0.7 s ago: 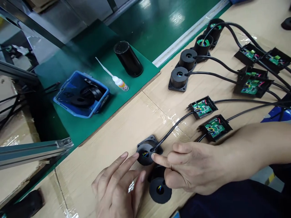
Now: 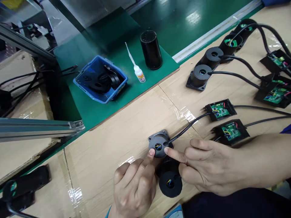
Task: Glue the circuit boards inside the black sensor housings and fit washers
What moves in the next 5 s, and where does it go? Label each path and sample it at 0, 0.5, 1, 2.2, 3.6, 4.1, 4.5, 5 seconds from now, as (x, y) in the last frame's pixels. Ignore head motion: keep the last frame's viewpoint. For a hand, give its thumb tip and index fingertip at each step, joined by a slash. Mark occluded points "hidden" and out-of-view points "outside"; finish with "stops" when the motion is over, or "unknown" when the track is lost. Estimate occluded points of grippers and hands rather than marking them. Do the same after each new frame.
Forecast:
black sensor housing with washer and cabled box: (159, 144) (160, 144) (161, 143) (157, 145) (163, 127) (190, 89) (182, 78) (182, 78)
black sensor housing with washer and cabled box: (170, 179) (170, 179) (170, 179) (170, 179) (172, 154) (187, 110) (185, 104) (184, 97)
left hand: (146, 167)/(154, 167) (146, 160)/(156, 153) (157, 157)/(157, 154) (161, 153)/(157, 148) (157, 151)/(154, 142) (171, 157)/(168, 148) (178, 166)/(169, 150) outside
right hand: (189, 175)/(180, 165) (190, 173)/(186, 167) (189, 176)/(183, 166) (196, 189)/(189, 171) (185, 149)/(190, 140) (208, 94)/(213, 94) (182, 121)/(170, 120) (168, 183)/(160, 175)

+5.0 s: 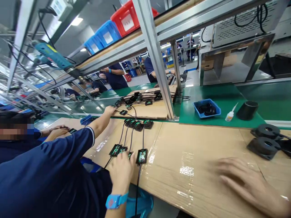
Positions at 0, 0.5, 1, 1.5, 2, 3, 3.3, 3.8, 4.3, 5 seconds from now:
black sensor housing with green board and cabled box: (148, 124) (148, 124) (147, 125) (155, 124) (183, 130) (221, 150) (218, 146) (220, 144) stops
black sensor housing with green board and cabled box: (138, 126) (138, 126) (139, 126) (147, 127) (175, 139) (210, 163) (211, 160) stops
black notched washer: hidden hidden hidden hidden hidden hidden hidden hidden (195, 130) (185, 143)
black notched washer: hidden hidden hidden hidden hidden hidden hidden hidden (201, 129) (197, 144)
white glue bottle with long nozzle: (230, 116) (230, 116) (230, 116) (230, 116) (230, 116) (230, 116) (230, 116) (230, 116) (231, 113) (273, 159)
left hand: (135, 152)/(132, 153) (133, 160)/(134, 163) (140, 127)/(139, 125) (151, 125)/(151, 123) (175, 148)/(178, 129) (233, 150)/(233, 151) (225, 129)/(223, 132) (215, 107)/(209, 105) (202, 124)/(199, 125) (194, 146)/(187, 138)
right hand: (223, 178)/(217, 171) (129, 205)/(136, 193) (137, 185)/(139, 198) (164, 200)/(167, 210) outside outside outside (232, 119)/(237, 117) (224, 115)/(228, 116) (268, 154)/(257, 160)

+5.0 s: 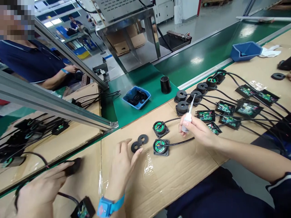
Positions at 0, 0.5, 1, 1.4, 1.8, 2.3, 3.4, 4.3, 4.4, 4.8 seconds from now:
black sensor housing with green board and cabled box: (161, 147) (161, 147) (161, 152) (160, 159) (161, 161) (162, 161) (162, 163) (162, 163) (162, 162) (169, 158)
black notched washer: (135, 147) (143, 158) stops
white glue bottle with long nozzle: (186, 122) (190, 124) (181, 115) (182, 118) (184, 130) (179, 134) (180, 130) (179, 129) (181, 124) (182, 113)
left hand: (141, 147)/(134, 142) (157, 160)/(148, 141) (167, 154)/(158, 145) (163, 160)/(157, 150) (163, 162)/(158, 150) (165, 161)/(160, 151) (164, 164)/(160, 153) (166, 165)/(161, 151) (167, 164)/(162, 149) (166, 155)/(159, 139)
right hand: (183, 121)/(181, 127) (185, 126)/(184, 128) (181, 112)/(181, 114) (178, 116)/(179, 119) (174, 135)/(181, 134) (166, 144)/(182, 138) (168, 136)/(181, 135) (167, 134)/(180, 133) (171, 124)/(181, 128) (176, 103)/(182, 115)

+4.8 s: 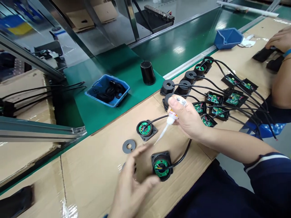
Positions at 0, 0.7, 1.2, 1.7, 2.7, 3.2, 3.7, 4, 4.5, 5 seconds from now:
black sensor housing with green board and cabled box: (146, 130) (143, 136) (144, 138) (145, 137) (146, 138) (145, 139) stops
white glue bottle with long nozzle: (176, 110) (170, 105) (167, 112) (167, 112) (169, 114) (169, 116) (169, 116) (173, 112) (168, 114) (171, 102)
left hand: (156, 165)/(146, 145) (148, 141)/(144, 133) (148, 143)/(141, 137) (148, 142)/(141, 134) (149, 142)/(142, 131) (148, 141)/(142, 140) (150, 142)/(140, 141) (150, 143)/(140, 141) (151, 143)/(143, 141) (153, 144)/(140, 123)
right hand: (167, 97)/(174, 112) (155, 100)/(170, 108) (151, 117)/(168, 116) (150, 118)/(167, 117) (151, 123)/(167, 120) (149, 126)/(166, 121) (149, 126)/(165, 120) (152, 119)/(171, 117) (148, 121)/(165, 118) (159, 97)/(171, 106)

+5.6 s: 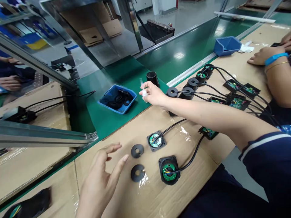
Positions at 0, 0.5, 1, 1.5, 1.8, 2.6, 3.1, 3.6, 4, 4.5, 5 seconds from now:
black notched washer: (138, 173) (140, 170) (161, 169) (164, 183) (171, 177) (170, 177) (169, 176) (170, 177) (170, 179) stops
black notched washer: (137, 151) (137, 151) (137, 151) (137, 151) (137, 151) (137, 151) (137, 151) (138, 150) (140, 151) (152, 134) (152, 142)
left hand: (130, 157)/(124, 148) (143, 178)/(139, 162) (170, 175)/(160, 161) (170, 188)/(163, 169) (176, 182)/(173, 165) (176, 183)/(171, 165) (182, 187)/(173, 168) (141, 161)/(139, 143) (147, 154)/(141, 141) (158, 142)/(150, 126) (157, 146)/(152, 128)
right hand: (144, 99)/(142, 91) (158, 117)/(156, 108) (187, 168)/(184, 166) (186, 166)/(184, 163) (187, 165)/(183, 163) (182, 187)/(183, 178) (183, 186)/(181, 177) (183, 184)/(187, 181) (183, 185)/(188, 181) (189, 191)/(179, 181) (188, 184)/(179, 177)

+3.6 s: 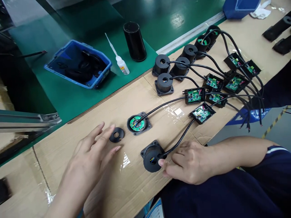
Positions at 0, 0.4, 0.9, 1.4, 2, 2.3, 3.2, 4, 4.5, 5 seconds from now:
black sensor housing with green board and cabled box: (138, 124) (138, 124) (138, 124) (139, 129) (137, 128) (138, 128) (140, 129) (136, 131) (138, 131) (134, 131)
black notched washer: (116, 134) (118, 135) (132, 117) (131, 126) (137, 133) (137, 132) (138, 131) (135, 132) (136, 133) (134, 131)
left hand: (118, 146)/(115, 126) (124, 140)/(118, 124) (137, 127)/(126, 105) (134, 132)/(128, 108) (139, 135)/(133, 120) (142, 133)/(133, 117) (143, 141)/(140, 121) (142, 136)/(136, 114) (136, 140)/(132, 123) unknown
right hand: (165, 169)/(171, 166) (166, 171)/(171, 167) (171, 175)/(162, 167) (171, 170)/(162, 163) (172, 169)/(167, 165) (173, 169)/(169, 165) (144, 139)/(144, 130) (152, 134)/(145, 128) (153, 135)/(146, 130) (154, 131)/(149, 133)

